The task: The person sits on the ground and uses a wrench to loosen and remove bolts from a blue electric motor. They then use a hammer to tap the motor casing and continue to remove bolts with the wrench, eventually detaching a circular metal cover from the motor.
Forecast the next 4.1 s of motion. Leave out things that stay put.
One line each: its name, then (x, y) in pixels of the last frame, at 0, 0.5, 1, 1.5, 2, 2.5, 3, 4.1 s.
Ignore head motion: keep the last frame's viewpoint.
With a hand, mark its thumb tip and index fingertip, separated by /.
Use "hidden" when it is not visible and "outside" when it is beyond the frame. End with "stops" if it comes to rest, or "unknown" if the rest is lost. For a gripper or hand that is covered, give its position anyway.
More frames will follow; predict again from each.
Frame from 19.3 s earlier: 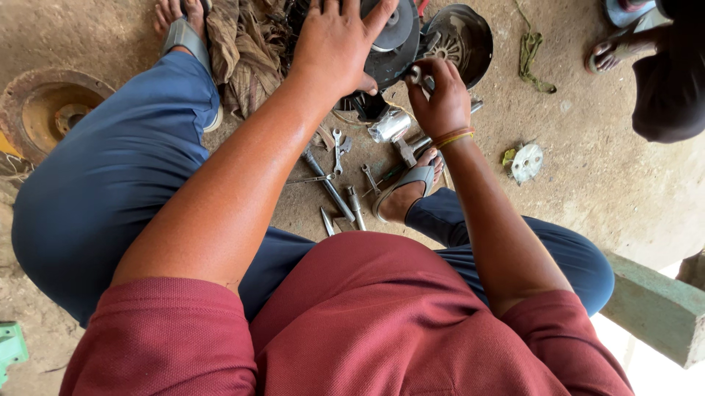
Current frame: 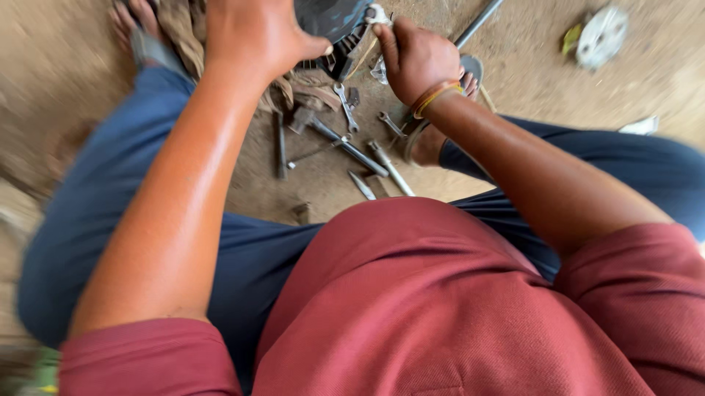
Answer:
small steel wrench: (380, 18) (427, 55) (409, 93) (394, 124) stops
large metal-handled hammer: (467, 35) (467, 35) (467, 35) (504, 65) (486, 74) (493, 99) (478, 73) (487, 70)
left hand: (321, 50)/(289, 1) (294, 69)/outside (274, 80)/outside (297, 90)/outside (311, 93)/outside (324, 63)/outside (331, 44)/outside (338, 15)/outside
right hand: (375, 25)/(395, 41) (404, 56)/(417, 62) (380, 103)/(376, 94) (408, 77)/(408, 68) (432, 75)/(431, 73) (459, 90)/(466, 96) (445, 44)/(443, 51) (469, 65)/(456, 96)

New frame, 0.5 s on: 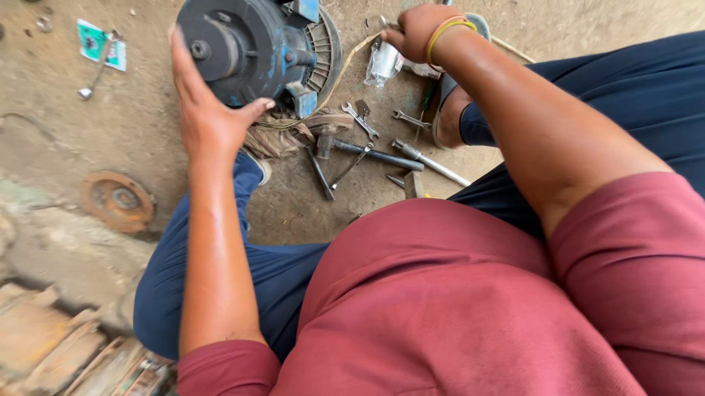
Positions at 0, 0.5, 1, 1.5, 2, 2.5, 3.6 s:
small steel wrench: (392, 26) (398, 70) (402, 104) stops
large metal-handled hammer: (427, 69) (427, 69) (441, 22) (440, 41) (418, 40) (348, 11) (399, 4)
left hand: (270, 104)/(170, 37) (259, 120)/(182, 42) (278, 120)/(194, 38) (291, 118)/(213, 35) (291, 87)/outside (293, 67)/outside (280, 44)/outside
right hand: (382, 36)/(404, 32) (386, 89)/(383, 80) (407, 49)/(407, 39) (434, 33)/(435, 30) (436, 46)/(455, 45) (354, 26)/(369, 29) (424, 19)/(434, 54)

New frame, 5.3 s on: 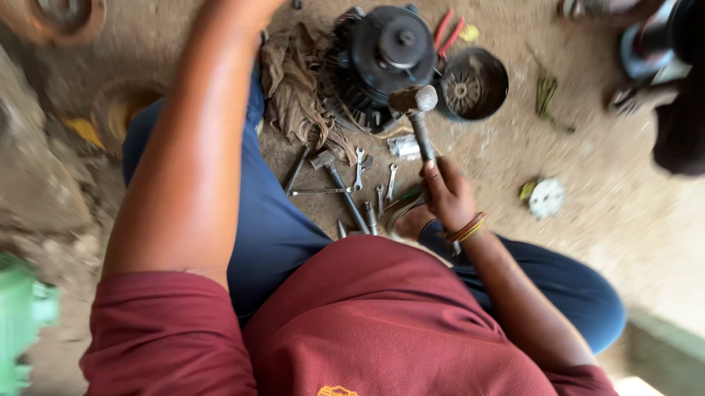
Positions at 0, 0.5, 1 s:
large metal-handled hammer: (422, 136) (422, 71) (458, 72)
right hand: (428, 162)/(424, 173) (417, 89)/(413, 109) (461, 101)/(452, 120)

